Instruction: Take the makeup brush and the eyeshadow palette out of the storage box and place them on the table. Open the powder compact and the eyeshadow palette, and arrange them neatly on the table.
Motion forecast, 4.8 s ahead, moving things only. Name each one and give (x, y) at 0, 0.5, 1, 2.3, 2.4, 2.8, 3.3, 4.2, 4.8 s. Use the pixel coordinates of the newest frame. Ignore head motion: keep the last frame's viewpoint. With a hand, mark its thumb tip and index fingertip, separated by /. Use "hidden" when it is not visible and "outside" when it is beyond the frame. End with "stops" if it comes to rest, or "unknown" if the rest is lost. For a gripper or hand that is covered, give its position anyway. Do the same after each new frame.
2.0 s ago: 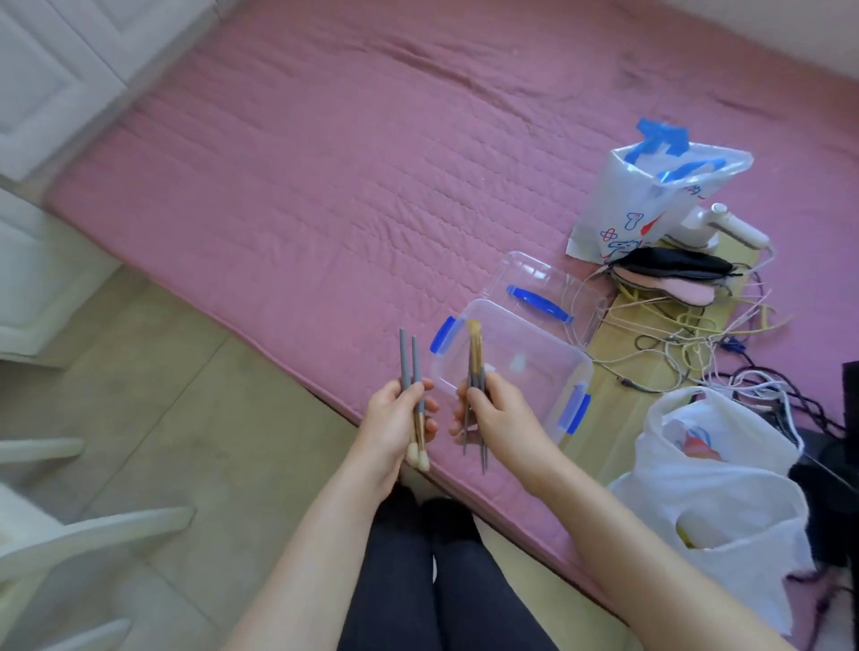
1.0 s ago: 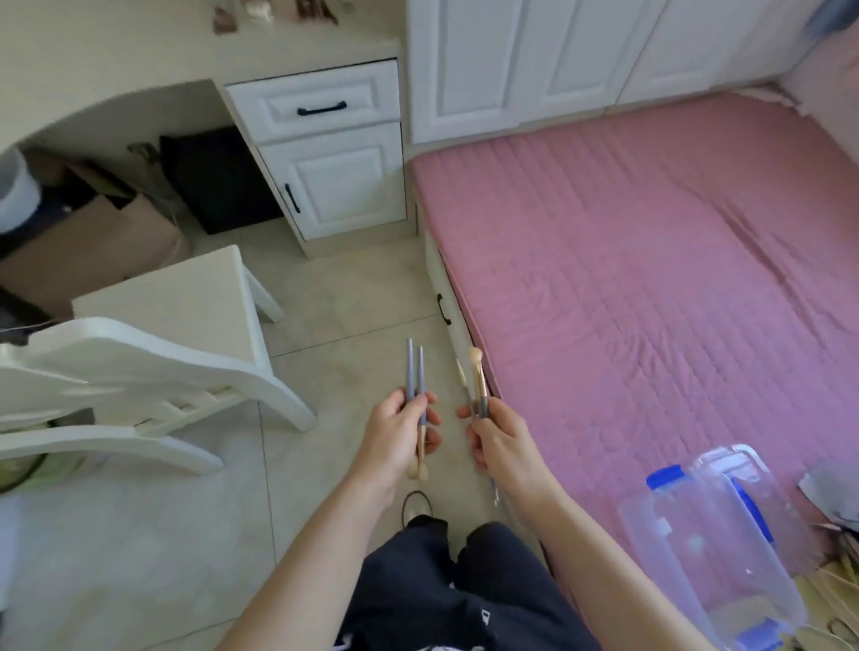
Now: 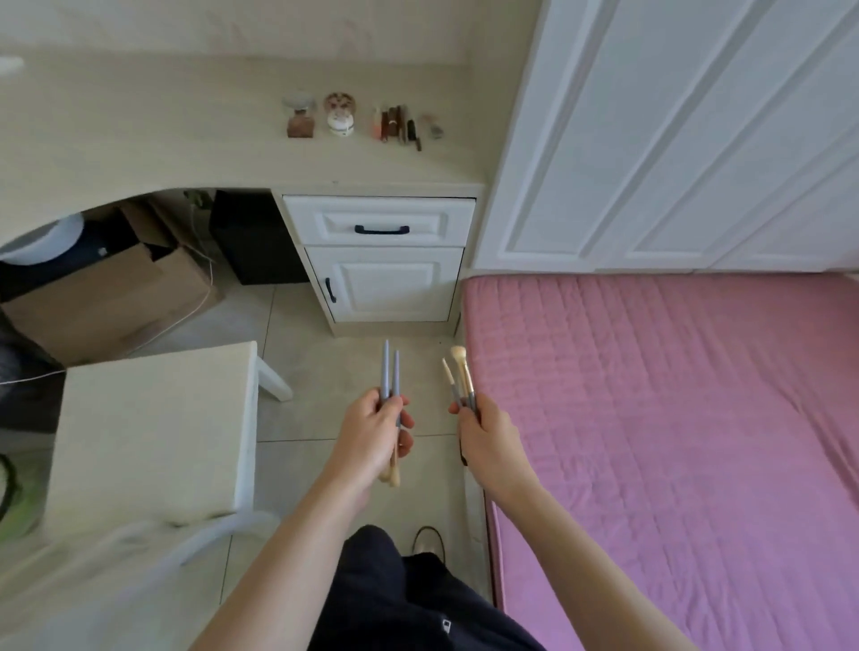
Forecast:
pair of thick grey makeup brushes: (391, 412) (376, 277) (383, 170) (452, 138) stops
bunch of thin makeup brushes: (467, 405) (433, 281) (436, 184) (471, 146) (470, 145) stops
left hand: (394, 396)/(409, 401) (379, 260)/(390, 267) (386, 158)/(393, 162) (460, 134)/(455, 135) (459, 135)/(453, 136) (455, 132)/(450, 138) (438, 127)/(443, 132) (351, 106)/(357, 104) (281, 93)/(286, 88)
right hand: (468, 409)/(450, 412) (428, 281)/(414, 281) (433, 182)/(420, 180) (460, 139)/(470, 146) (466, 139)/(471, 144) (468, 136)/(471, 138) (465, 130)/(470, 133) (396, 107)/(398, 106) (328, 92)/(333, 85)

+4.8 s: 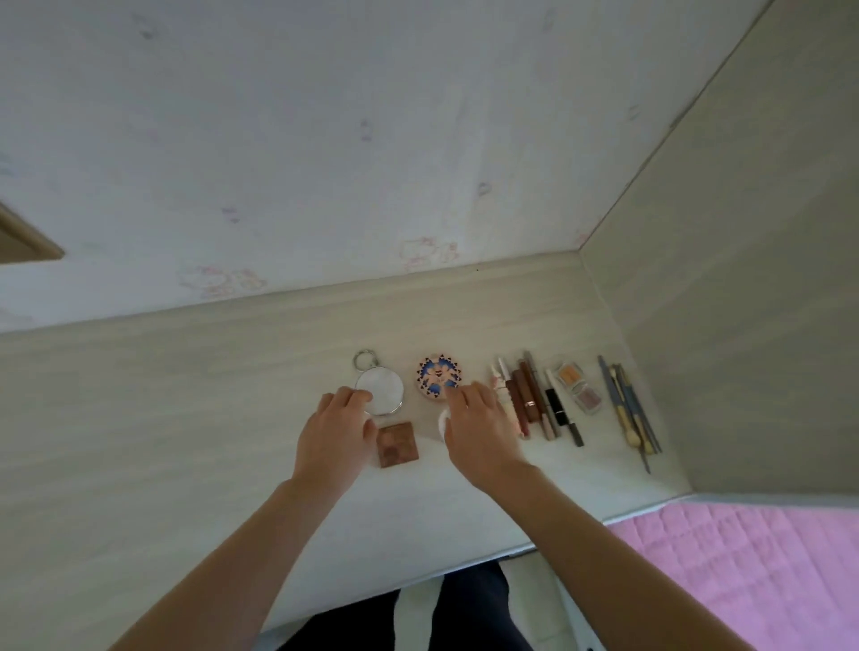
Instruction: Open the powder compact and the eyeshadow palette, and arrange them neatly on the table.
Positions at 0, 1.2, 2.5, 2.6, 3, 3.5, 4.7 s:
round silver compact: (380, 391) (369, 376) (200, 414) (197, 414) (191, 432) (152, 524) (129, 532)
left hand: (368, 417)/(367, 394) (372, 402)/(356, 359) (218, 452)/(193, 384) (213, 449)/(192, 389) (205, 465)/(189, 405) (167, 552)/(147, 501) (128, 562)/(129, 503)
right hand: (452, 414)/(448, 385) (387, 394)/(384, 354) (182, 449)/(186, 380) (180, 445)/(183, 379) (179, 456)/(177, 406) (126, 555)/(148, 509) (146, 557)/(94, 508)

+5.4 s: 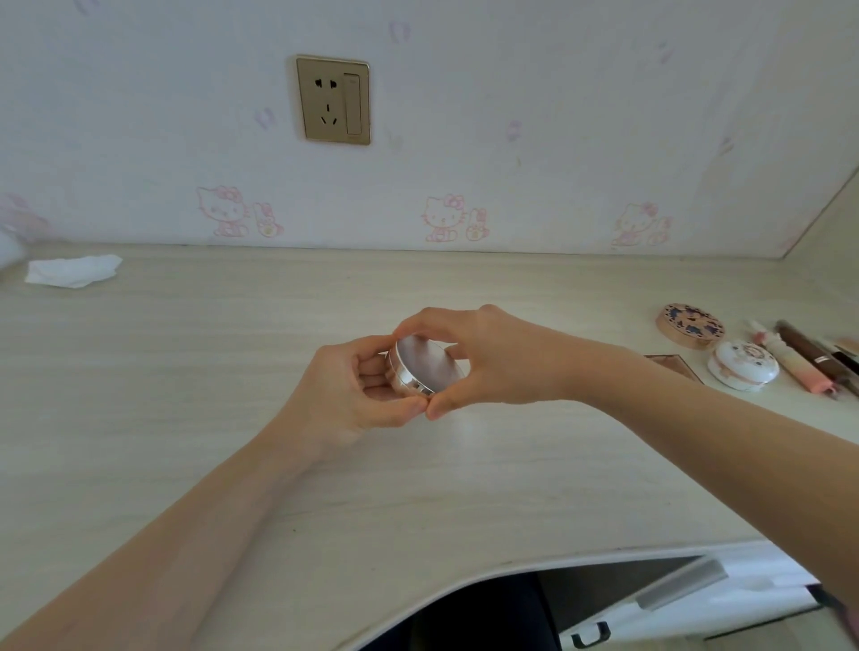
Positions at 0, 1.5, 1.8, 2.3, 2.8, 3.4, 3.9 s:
round silver compact: (423, 368) (413, 378) (412, 391) (411, 403) (411, 395) (409, 382) (408, 382)
left hand: (427, 406)/(428, 345) (424, 418)/(410, 322) (423, 436)/(401, 333) (420, 454)/(405, 357) (419, 435)/(389, 338) (415, 429)/(377, 342) (415, 427)/(401, 365)
right hand: (419, 413)/(392, 340) (424, 386)/(389, 356) (420, 404)/(385, 363) (416, 419)/(377, 383) (411, 365)/(385, 352) (403, 320)/(389, 330) (433, 367)/(438, 318)

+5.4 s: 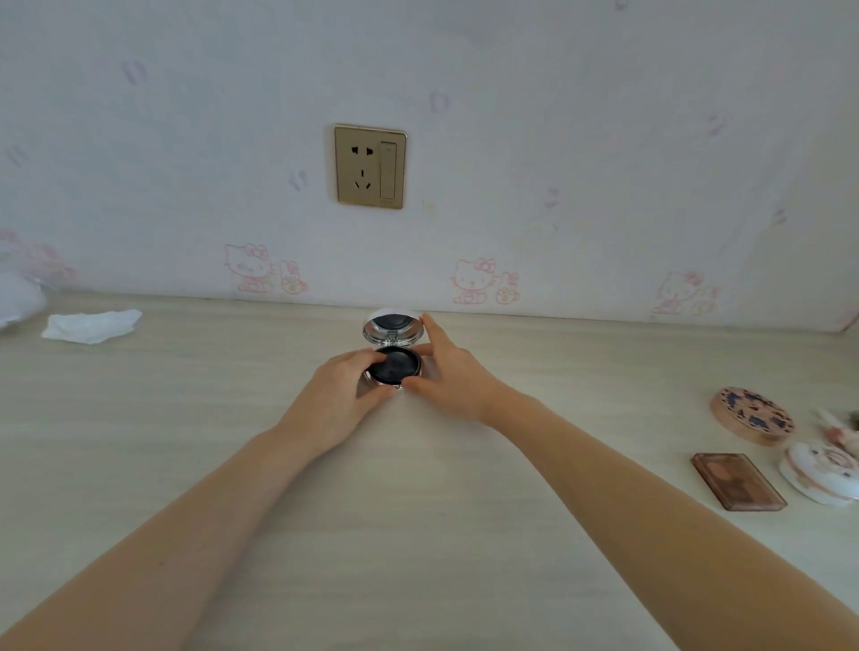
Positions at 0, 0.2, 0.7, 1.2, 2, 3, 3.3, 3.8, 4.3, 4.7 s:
rose-gold compact with blue pattern: (753, 415) (753, 415) (753, 415) (753, 415) (745, 410) (707, 374) (641, 400) (509, 455) (465, 467) (462, 465)
left hand: (397, 389)/(395, 362) (392, 383)/(391, 355) (392, 380)/(396, 353) (551, 427)/(559, 406) (760, 430)/(713, 391) (710, 387)/(675, 345) (629, 422)/(606, 375) (497, 486)/(489, 428) (457, 492)/(446, 432) (456, 484)/(452, 430)
right hand: (405, 379)/(425, 312) (402, 373)/(422, 309) (443, 381)/(451, 333) (630, 440)/(618, 409) (764, 403)/(768, 400) (748, 375)/(718, 357) (676, 419)/(661, 386) (533, 479)/(528, 447) (455, 529)/(457, 414) (443, 523)/(441, 414)

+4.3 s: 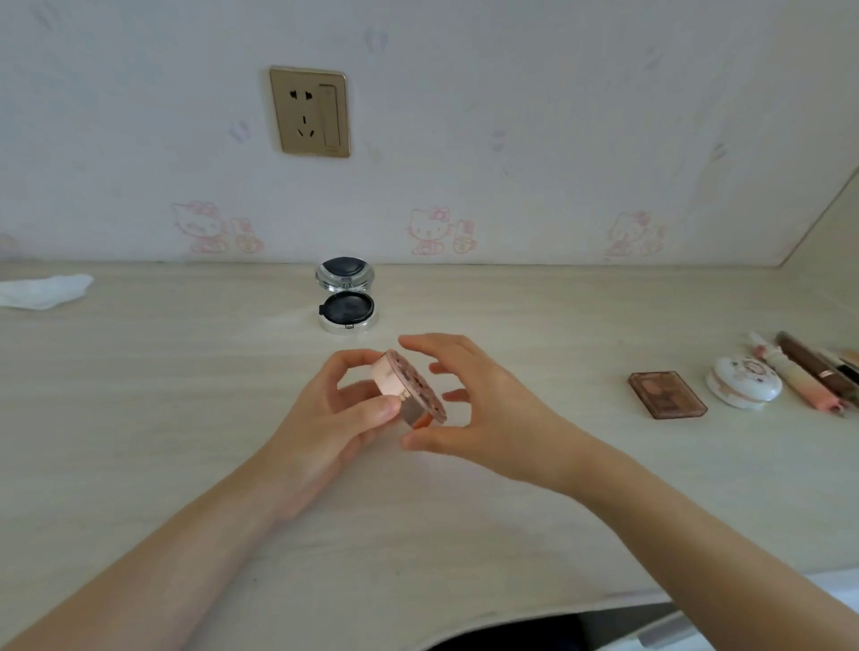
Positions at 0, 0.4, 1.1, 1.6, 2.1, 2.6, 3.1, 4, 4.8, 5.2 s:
rose-gold compact with blue pattern: (409, 389) (403, 384) (415, 398) (424, 411) (429, 410) (428, 401) (429, 401) (429, 400) (421, 321) (416, 309)
left hand: (397, 407)/(394, 362) (396, 399)/(396, 358) (419, 437)/(394, 376) (437, 456)/(402, 408) (413, 453)/(412, 438) (410, 447)/(408, 434) (409, 443)/(411, 423) (407, 437)/(410, 409) (387, 376)/(392, 363) (375, 364)/(389, 352)
right hand: (398, 439)/(399, 340) (382, 431)/(381, 339) (419, 417)/(392, 362) (430, 387)/(399, 370) (437, 378)/(411, 368) (430, 333)/(405, 334) (434, 337)/(409, 337) (433, 438)/(442, 376) (423, 342)/(432, 326) (421, 328)/(427, 310)

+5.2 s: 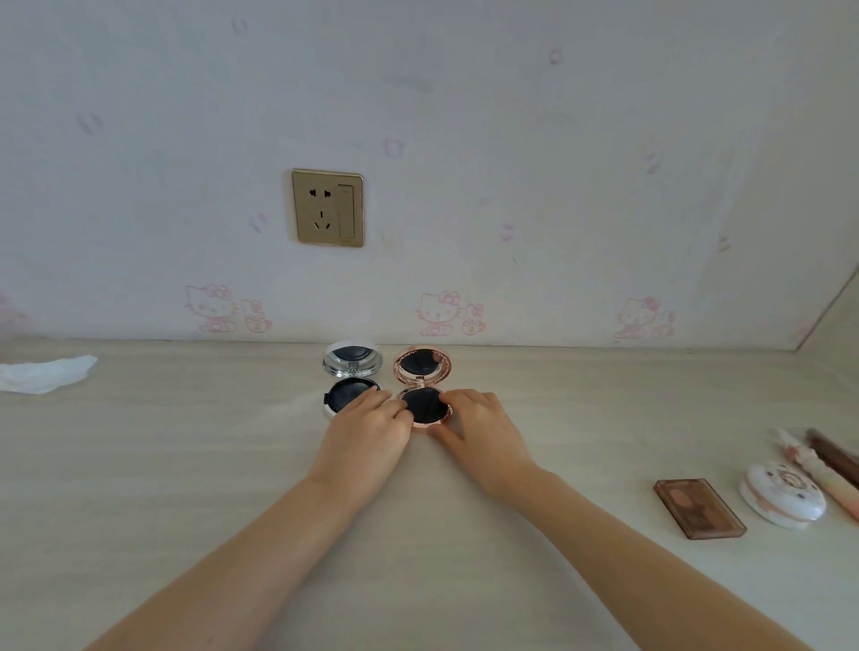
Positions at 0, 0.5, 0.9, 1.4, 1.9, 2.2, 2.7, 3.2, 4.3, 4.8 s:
round white ornate compact: (782, 494) (782, 494) (782, 494) (782, 494) (782, 494) (789, 495) (786, 476) (724, 451) (503, 488) (484, 507)
left hand: (380, 459)/(395, 447) (385, 443)/(391, 437) (392, 438)/(395, 432) (514, 452)/(514, 443) (717, 496)/(711, 475) (774, 516)/(737, 465) (792, 497)/(759, 460) (755, 483)/(747, 436) (476, 457)/(499, 457) (467, 484)/(484, 471)
right hand: (430, 420)/(435, 398) (426, 416)/(435, 388) (434, 421)/(436, 387) (582, 441)/(574, 399) (792, 495)/(774, 453) (790, 501)/(785, 459) (780, 471)/(776, 443) (745, 436)/(724, 433) (497, 530)/(491, 428) (473, 512)/(469, 462)

